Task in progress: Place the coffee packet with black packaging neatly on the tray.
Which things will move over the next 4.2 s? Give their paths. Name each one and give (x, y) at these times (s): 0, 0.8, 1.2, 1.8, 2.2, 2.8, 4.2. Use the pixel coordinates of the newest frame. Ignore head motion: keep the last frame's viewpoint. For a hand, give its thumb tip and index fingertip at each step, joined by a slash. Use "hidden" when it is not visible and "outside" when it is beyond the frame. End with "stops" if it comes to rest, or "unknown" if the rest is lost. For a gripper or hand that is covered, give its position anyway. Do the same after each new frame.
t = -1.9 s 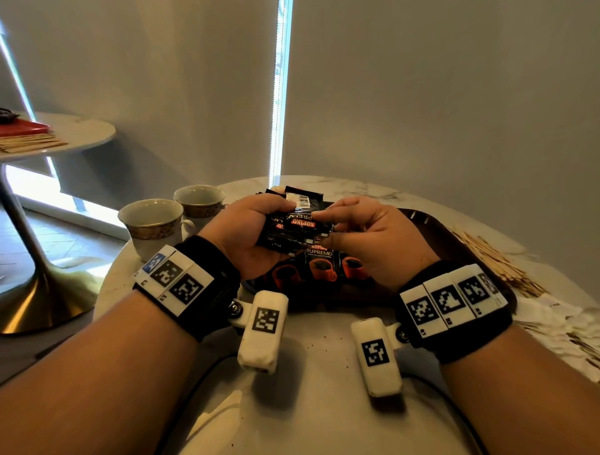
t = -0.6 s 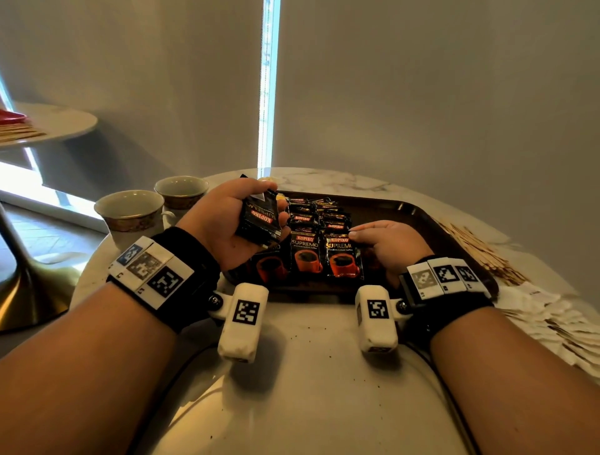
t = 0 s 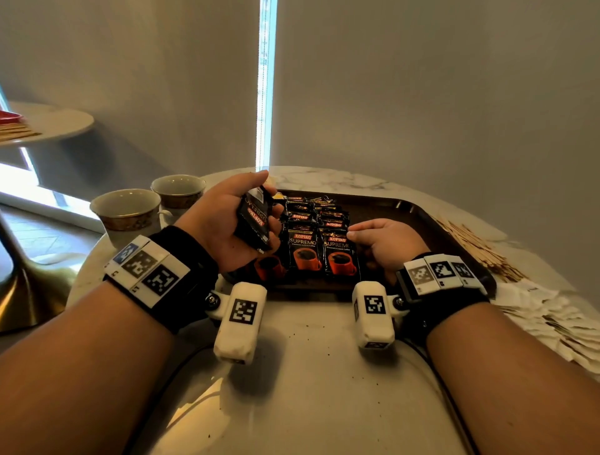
stack of black coffee packets: (254, 218) (262, 219) (262, 223) (244, 211) (245, 211) (247, 209) (261, 221)
black coffee packet: hidden (285, 203) (287, 206) (320, 233) (309, 257) (304, 263) (303, 267)
left hand: (270, 175)/(278, 194) (279, 195)/(292, 201) (281, 194)/(291, 200) (254, 177)/(265, 181) (256, 179)/(263, 183) (253, 176)/(266, 181) (267, 184)/(288, 196)
right hand: (347, 233)/(347, 232) (313, 228)/(299, 207) (307, 231)/(298, 212) (338, 213)/(337, 205) (322, 233)/(324, 230) (323, 234)/(322, 225) (351, 180)/(345, 177)

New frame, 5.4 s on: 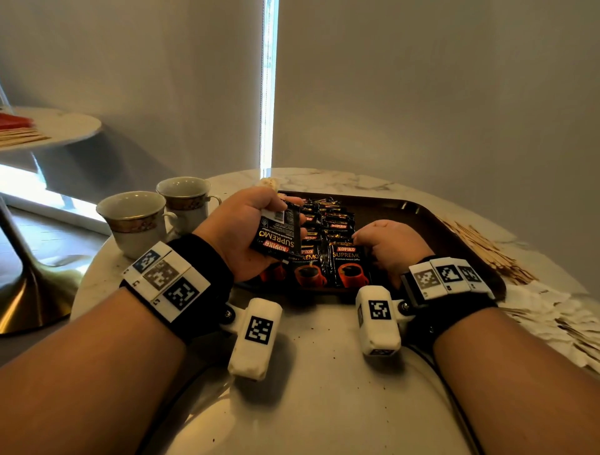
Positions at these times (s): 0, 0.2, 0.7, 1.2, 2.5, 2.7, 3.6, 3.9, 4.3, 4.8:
stack of black coffee packets: (277, 232) (280, 234) (284, 236) (274, 224) (257, 210) (257, 210) (259, 214) (263, 216) (276, 217) (276, 215)
black coffee packet: hidden hidden hidden hidden (317, 245) (311, 252) (305, 259) stops
left hand: (283, 208)/(306, 203) (285, 211)/(306, 207) (288, 212)/(308, 208) (270, 199)/(302, 200) (258, 174)/(275, 182) (258, 175)/(276, 182) (260, 183)/(279, 183) (256, 191)/(289, 189) (271, 204)/(287, 199) (278, 205)/(287, 189)
right hand: (353, 238)/(352, 239) (352, 239)/(353, 239) (352, 238)/(352, 239) (354, 222)/(352, 225) (331, 223)/(333, 219) (324, 230)/(323, 228) (328, 227)/(324, 227) (329, 224)/(323, 223) (304, 241)/(297, 215) (303, 234)/(300, 216)

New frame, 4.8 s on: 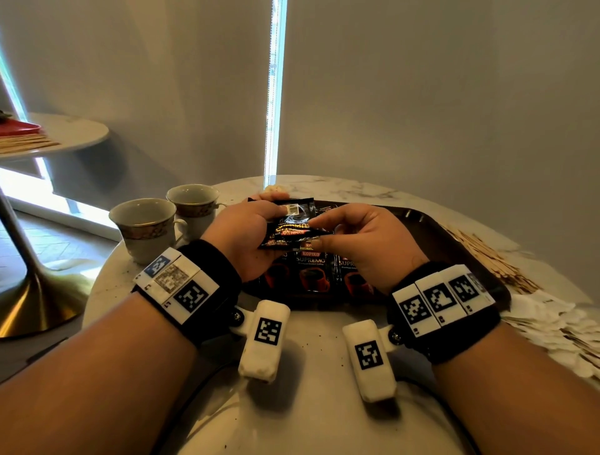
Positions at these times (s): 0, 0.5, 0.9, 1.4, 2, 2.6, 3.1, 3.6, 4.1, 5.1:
black coffee packet: (297, 223) (297, 225) (348, 218) (355, 259) (354, 271) (354, 273) (350, 275) stops
black coffee packet: hidden hidden (269, 226) (260, 215) (255, 210) (266, 212) (290, 216) (298, 218) (315, 254) (314, 271)
left hand: (287, 214)/(295, 197) (287, 216)/(295, 199) (270, 198)/(291, 198) (253, 196)/(277, 185) (243, 192)/(261, 182) (258, 197)/(273, 184) (279, 204)/(281, 199) (288, 212)/(293, 217) (287, 205)/(295, 214) (306, 229)/(316, 247)
right hand: (311, 243)/(309, 225) (313, 237)/(311, 226) (362, 192)/(361, 193) (362, 232)/(362, 233) (357, 243)/(358, 246) (358, 249)/(359, 247) (329, 230)/(322, 206) (319, 221)/(312, 210) (333, 225)/(332, 233) (370, 200)/(351, 226)

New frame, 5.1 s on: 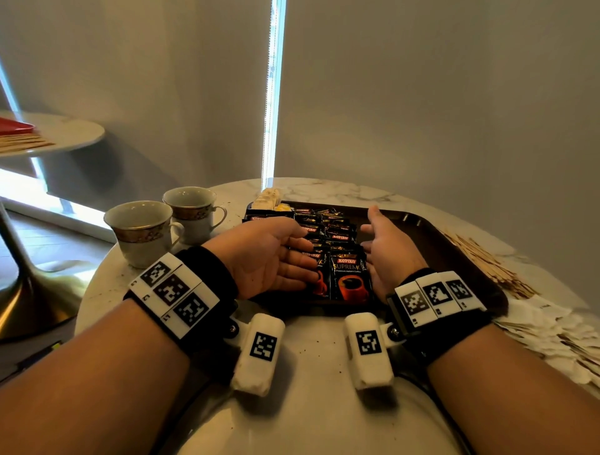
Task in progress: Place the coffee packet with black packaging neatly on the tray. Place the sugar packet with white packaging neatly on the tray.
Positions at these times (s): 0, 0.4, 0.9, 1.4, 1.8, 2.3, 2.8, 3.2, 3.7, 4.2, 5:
bunch of white sugar packets: hidden hidden hidden hidden hidden (558, 350) (558, 350) (549, 352) (539, 349) (536, 350) (476, 270)
left hand: (304, 234)/(314, 251) (296, 226)/(308, 238) (262, 188)/(274, 191) (265, 190)/(276, 192) (264, 190)/(274, 192) (262, 166)/(284, 182) (380, 160)/(400, 191) (363, 189)/(388, 222) (364, 194)/(393, 227) (361, 197)/(389, 230) (412, 230)/(410, 276)
right hand: (368, 204)/(350, 230) (373, 213)/(356, 235) (383, 172)/(370, 219) (349, 171)/(352, 215) (341, 161)/(344, 207) (457, 218)/(455, 232) (575, 368)/(524, 314) (571, 394)/(507, 323) (553, 384)/(497, 320) (534, 387)/(496, 322) (477, 293)/(464, 279)

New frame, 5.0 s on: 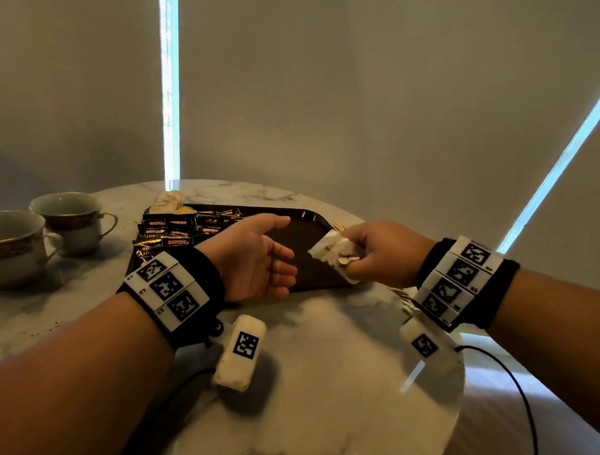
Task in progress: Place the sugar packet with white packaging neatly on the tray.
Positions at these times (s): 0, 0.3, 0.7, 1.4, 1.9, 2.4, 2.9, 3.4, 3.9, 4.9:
bunch of white sugar packets: (336, 251) (259, 208) (230, 210) (258, 227) (259, 224) (253, 231) (216, 200) (210, 165) (223, 198) (233, 214)
white sugar packet: hidden hidden hidden hidden hidden hidden hidden hidden (236, 187) (281, 198)
left hand: (292, 225)/(297, 263) (258, 179)/(292, 201) (233, 195)/(256, 203) (262, 224)/(281, 226) (259, 193)/(283, 225) (268, 220)/(283, 226) (217, 191)/(235, 181) (205, 156)/(224, 150) (228, 190)/(237, 192) (249, 192)/(250, 199)
right hand: (341, 270)/(331, 260) (268, 230)/(250, 217) (249, 202)/(249, 179) (245, 253)/(243, 206) (243, 250)/(242, 214) (248, 251)/(234, 216) (290, 216)/(278, 238) (257, 219)/(258, 266) (281, 204)/(280, 222) (277, 204)/(276, 191)

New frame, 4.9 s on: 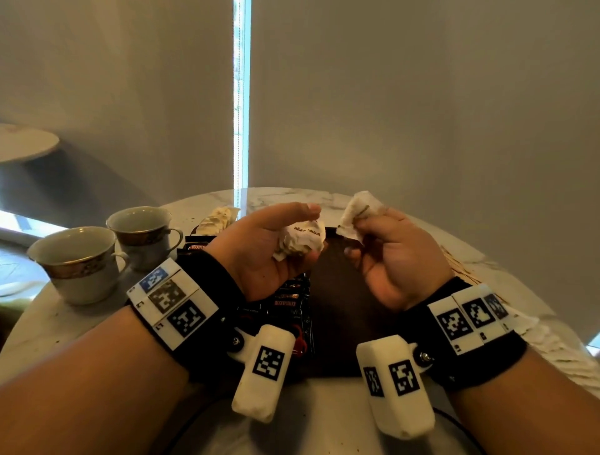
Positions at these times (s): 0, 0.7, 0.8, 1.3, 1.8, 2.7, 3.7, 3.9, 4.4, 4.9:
bunch of white sugar packets: (302, 238) (301, 248) (298, 242) (243, 204) (247, 208) (253, 212) (257, 218) stops
white sugar packet: (359, 214) (339, 217) (339, 216) (349, 225) (322, 240) (314, 240) (308, 238) stops
white sugar packet: hidden hidden hidden hidden hidden hidden (278, 194) (283, 193) (298, 198) (286, 192)
left hand: (323, 210)/(321, 217) (317, 224)/(316, 226) (313, 219)/(313, 223) (240, 188)/(251, 182) (247, 195)/(258, 186) (252, 199)/(265, 191) (267, 203)/(269, 187) (267, 205)/(271, 188) (280, 190)/(283, 192) (269, 184)/(274, 189)
right hand: (353, 222)/(353, 206) (340, 224)/(339, 220) (345, 221)/(342, 216) (360, 232)/(356, 226) (338, 244)/(331, 242) (331, 230)/(326, 232) (288, 200)/(287, 204) (293, 196)/(294, 196) (293, 184)/(287, 170) (290, 192)/(289, 186)

